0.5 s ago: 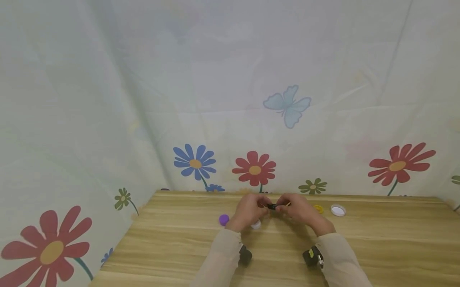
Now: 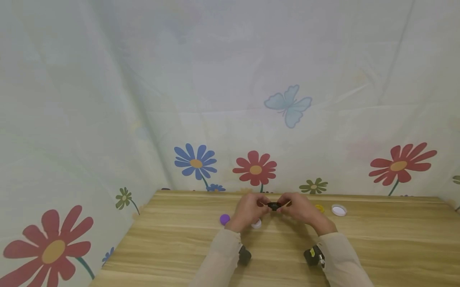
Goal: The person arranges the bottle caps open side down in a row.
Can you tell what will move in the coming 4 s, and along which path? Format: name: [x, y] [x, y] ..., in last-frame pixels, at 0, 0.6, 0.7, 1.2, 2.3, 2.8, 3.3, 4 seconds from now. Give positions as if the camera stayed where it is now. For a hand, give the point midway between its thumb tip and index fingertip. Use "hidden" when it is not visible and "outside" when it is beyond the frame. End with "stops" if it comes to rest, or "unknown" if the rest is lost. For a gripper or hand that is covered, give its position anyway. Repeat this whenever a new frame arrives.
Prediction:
large black cap: [274, 206] [275, 206] [275, 206] [274, 206] [274, 207] [274, 210] [274, 214] [273, 218]
left hand: [265, 205] [266, 202] [266, 203] [268, 205] [267, 208] [267, 211] [267, 215] [267, 218]
right hand: [272, 207] [273, 205] [273, 204] [272, 203] [272, 207] [271, 210] [271, 215] [271, 219]

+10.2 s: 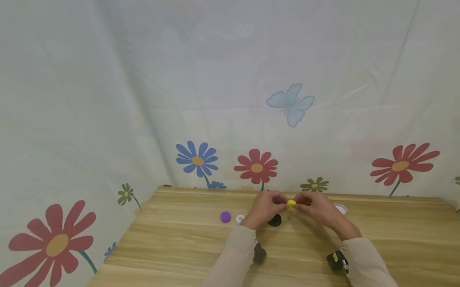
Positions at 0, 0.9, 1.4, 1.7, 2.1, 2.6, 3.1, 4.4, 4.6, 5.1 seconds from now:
bright yellow cap: [291, 203] [291, 205] [291, 207] [292, 209] [291, 212] [290, 216] [291, 217] [293, 220] stops
left hand: [283, 202] [284, 203] [284, 205] [284, 208] [284, 211] [283, 215] [284, 216] [287, 209] [289, 207] [296, 205]
right hand: [287, 203] [287, 202] [287, 206] [287, 209] [287, 212] [286, 215] [287, 217] [293, 207] [296, 204] [301, 204]

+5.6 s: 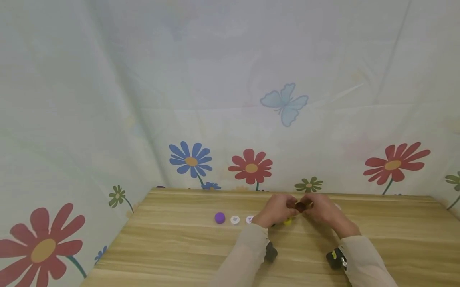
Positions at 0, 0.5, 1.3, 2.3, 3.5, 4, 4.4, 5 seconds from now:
brown cap: [300, 206] [300, 207] [300, 201] [299, 203] [297, 211] [298, 215] stops
left hand: [291, 205] [289, 205] [292, 201] [292, 202] [291, 210] [291, 214] stops
right hand: [295, 208] [295, 207] [295, 202] [295, 202] [294, 212] [294, 216] stops

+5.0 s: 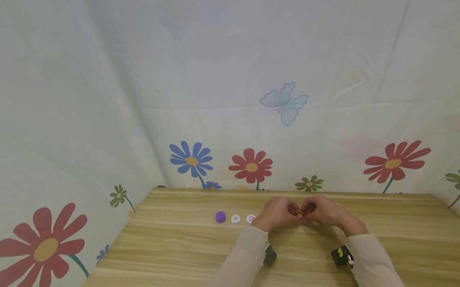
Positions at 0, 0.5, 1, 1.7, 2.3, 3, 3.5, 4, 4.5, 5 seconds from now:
orange-yellow cap: hidden hidden [310, 203] [313, 206] [307, 200] [306, 199] [306, 201] [309, 208] [310, 214] [311, 216]
left hand: [293, 214] [297, 207] [301, 202] [305, 204] [300, 198] [299, 198] [299, 200] [301, 208] [302, 213] [303, 215]
right hand: [296, 215] [301, 201] [307, 200] [307, 206] [303, 200] [302, 196] [302, 201] [305, 209] [307, 213] [307, 215]

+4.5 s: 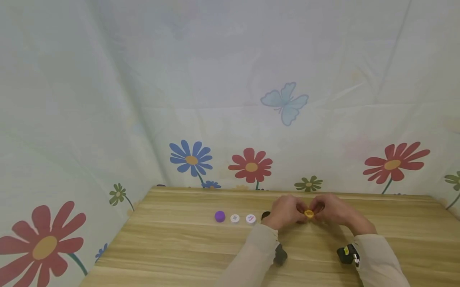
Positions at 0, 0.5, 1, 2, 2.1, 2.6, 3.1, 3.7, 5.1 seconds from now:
large white cap: hidden hidden hidden hidden hidden [333, 208] [331, 208] [327, 206] [322, 205]
left hand: [301, 213] [302, 215] [303, 216] [305, 209] [306, 208] [314, 204] [319, 205] [317, 207] [313, 202]
right hand: [306, 213] [306, 215] [308, 216] [310, 209] [312, 206] [322, 200] [326, 205] [324, 203] [319, 201]

